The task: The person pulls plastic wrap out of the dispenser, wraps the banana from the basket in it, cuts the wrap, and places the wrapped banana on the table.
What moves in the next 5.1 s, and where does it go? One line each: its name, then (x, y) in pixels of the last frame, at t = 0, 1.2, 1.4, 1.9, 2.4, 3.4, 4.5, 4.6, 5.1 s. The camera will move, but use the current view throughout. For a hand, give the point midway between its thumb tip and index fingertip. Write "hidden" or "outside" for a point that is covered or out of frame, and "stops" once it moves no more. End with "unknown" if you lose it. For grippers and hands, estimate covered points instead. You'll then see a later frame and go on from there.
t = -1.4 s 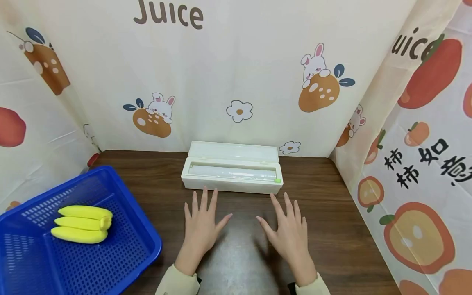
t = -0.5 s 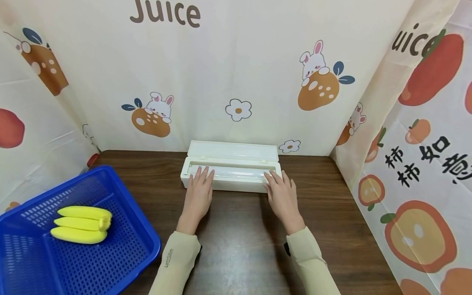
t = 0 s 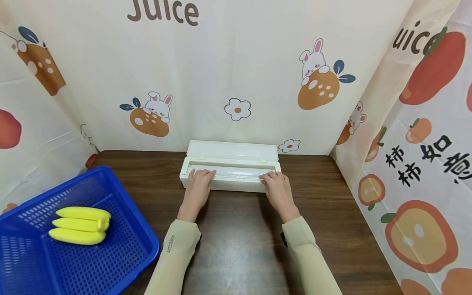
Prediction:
clear plastic wrap sheet: hidden hidden hidden (233, 170) (235, 169) (233, 168) (234, 161) stops
left hand: (212, 176) (210, 170) (210, 170) (210, 168) (209, 172) (202, 167) (200, 153) (200, 152) (198, 147)
right hand: (261, 180) (253, 177) (251, 177) (256, 171) (258, 170) (259, 165) (265, 154) (265, 154) (267, 149)

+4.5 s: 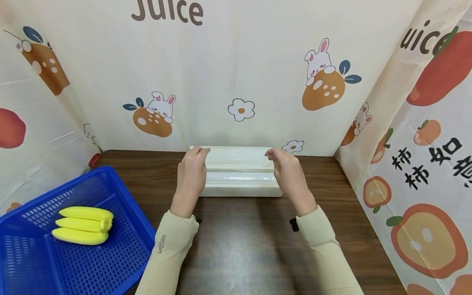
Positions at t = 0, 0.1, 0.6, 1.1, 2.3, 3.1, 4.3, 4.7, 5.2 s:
clear plastic wrap sheet: (237, 162) (237, 162) (238, 161) (238, 160) (241, 153) (240, 206) (238, 236) (238, 237) (240, 232)
left hand: (204, 154) (203, 153) (202, 148) (200, 143) (197, 127) (207, 212) (207, 285) (209, 259) (197, 191)
right hand: (269, 156) (269, 155) (271, 150) (275, 145) (285, 130) (279, 220) (267, 286) (267, 280) (285, 197)

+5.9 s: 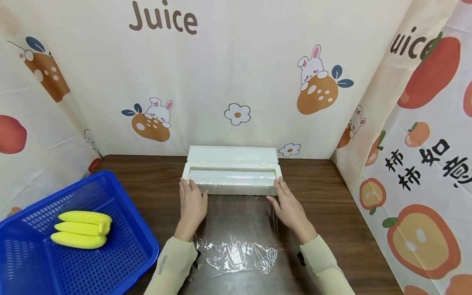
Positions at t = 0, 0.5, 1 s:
left hand: (197, 186) (199, 181) (188, 162)

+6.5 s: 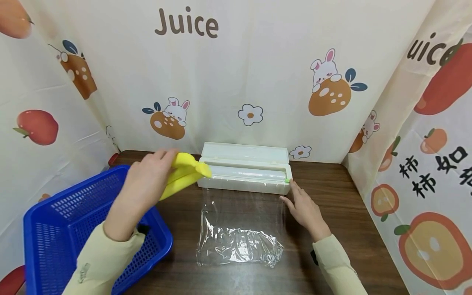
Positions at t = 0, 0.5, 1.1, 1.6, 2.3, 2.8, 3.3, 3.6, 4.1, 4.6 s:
yellow banana bunch: (176, 175) (221, 188) (242, 216) (244, 227) stops
left hand: (177, 163) (216, 182) (243, 207) (246, 219) (248, 213) (233, 226) (221, 257) (217, 268) (210, 268) (212, 255)
right hand: (288, 189) (288, 189) (288, 189) (288, 190) (288, 190) (290, 195) (288, 226) (282, 254) (278, 265) (279, 258)

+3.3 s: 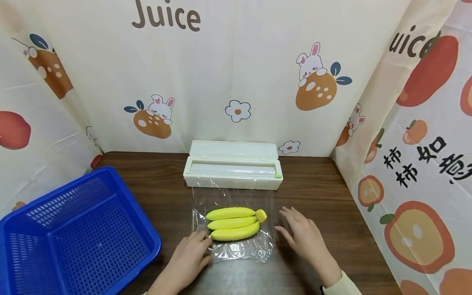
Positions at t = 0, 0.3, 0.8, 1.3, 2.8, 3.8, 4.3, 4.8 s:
yellow banana bunch: (235, 224) (235, 224) (235, 224) (235, 224) (237, 213) (238, 214) stops
clear plastic wrap sheet: (233, 225) (233, 225) (234, 225) (233, 224) (234, 203) stops
left hand: (211, 257) (208, 268) (201, 269) (202, 256) (215, 210) (223, 206) stops
right hand: (278, 222) (273, 251) (270, 262) (270, 254) (264, 207) (264, 203) (266, 204) (269, 215)

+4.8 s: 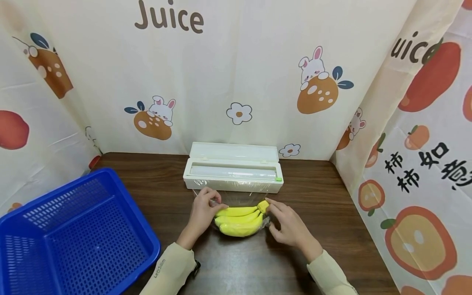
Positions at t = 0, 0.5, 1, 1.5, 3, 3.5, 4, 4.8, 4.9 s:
left hand: (224, 207) (225, 208) (222, 208) (221, 207) (227, 221) stops
right hand: (269, 219) (266, 223) (266, 219) (264, 219) (262, 215) (262, 225) (266, 227) (267, 225) (267, 223)

